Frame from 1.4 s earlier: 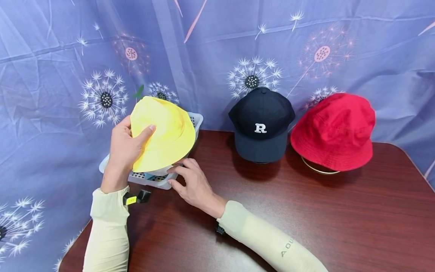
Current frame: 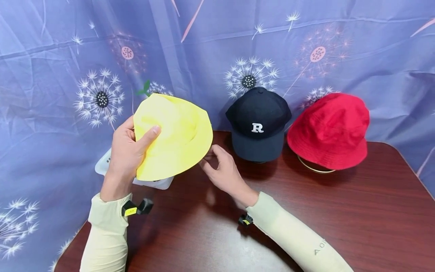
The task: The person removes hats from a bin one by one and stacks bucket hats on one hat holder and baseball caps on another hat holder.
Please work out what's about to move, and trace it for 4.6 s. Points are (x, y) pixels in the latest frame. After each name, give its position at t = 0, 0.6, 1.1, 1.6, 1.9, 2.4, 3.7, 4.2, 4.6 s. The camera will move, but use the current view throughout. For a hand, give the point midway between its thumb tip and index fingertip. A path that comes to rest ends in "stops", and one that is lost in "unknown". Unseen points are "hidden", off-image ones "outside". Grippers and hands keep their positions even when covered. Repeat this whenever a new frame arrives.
yellow bucket hat: (171, 136) (180, 141) (191, 149) (196, 154) (198, 155) (196, 156) (233, 127) (239, 119) (246, 115)
left hand: (159, 122) (168, 126) (177, 131) (184, 134) (186, 135) (180, 134) (235, 143) (261, 140) (255, 136)
right hand: (203, 159) (224, 160) (238, 154) (237, 159) (242, 160) (248, 161) (267, 148) (270, 147) (277, 145)

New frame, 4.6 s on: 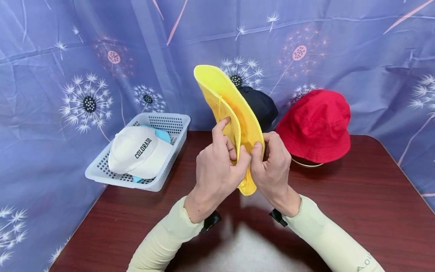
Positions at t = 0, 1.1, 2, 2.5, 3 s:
yellow bucket hat: (230, 113) (252, 100) (253, 94) (252, 96) (252, 92)
left hand: (239, 134) (205, 117) (190, 111) stops
right hand: (260, 142) (298, 125) (312, 119) (313, 117) (303, 118)

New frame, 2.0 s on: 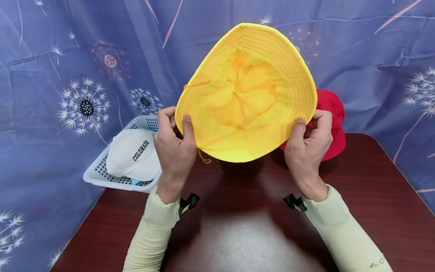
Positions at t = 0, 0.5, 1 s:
right hand: (305, 118) (306, 116) (296, 117)

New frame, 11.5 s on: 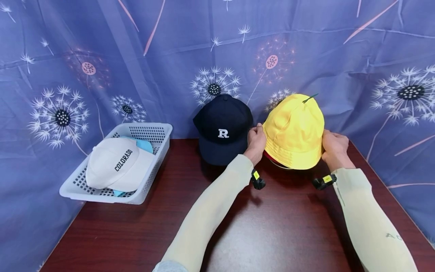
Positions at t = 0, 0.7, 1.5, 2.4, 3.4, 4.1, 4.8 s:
left hand: (264, 128) (268, 135) (267, 140) (262, 151) (235, 152) (213, 151) (192, 147)
right hand: (323, 131) (326, 133) (326, 131) (308, 139) (266, 149) (234, 155) (206, 159)

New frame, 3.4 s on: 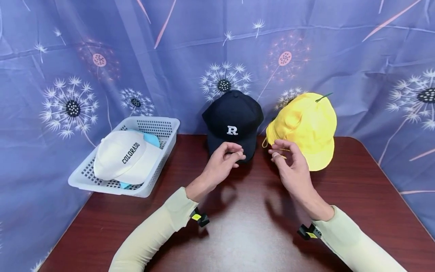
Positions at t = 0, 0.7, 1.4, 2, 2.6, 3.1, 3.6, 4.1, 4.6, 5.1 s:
left hand: (243, 150) (221, 148) (200, 143) (180, 136) (154, 129) (131, 124) (119, 123) (108, 133) (106, 141) (106, 139)
right hand: (276, 148) (243, 153) (214, 156) (197, 159) (187, 160) (175, 163) (163, 167) (152, 174) (149, 176) (150, 178)

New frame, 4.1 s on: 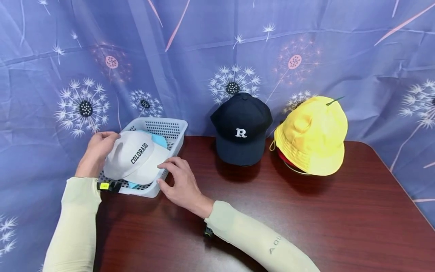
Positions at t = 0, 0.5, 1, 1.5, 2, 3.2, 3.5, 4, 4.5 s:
white Colorado baseball cap: (135, 156) (136, 156) (137, 155) (136, 152) (137, 146) (154, 143) (166, 145) (178, 149) (191, 153)
left hand: (118, 134) (116, 141) (116, 139) (121, 135) (122, 126) (129, 120) (138, 122) (151, 123) (166, 123)
right hand: (161, 174) (158, 176) (158, 178) (158, 178) (158, 178) (186, 154) (195, 150) (211, 147) (221, 154)

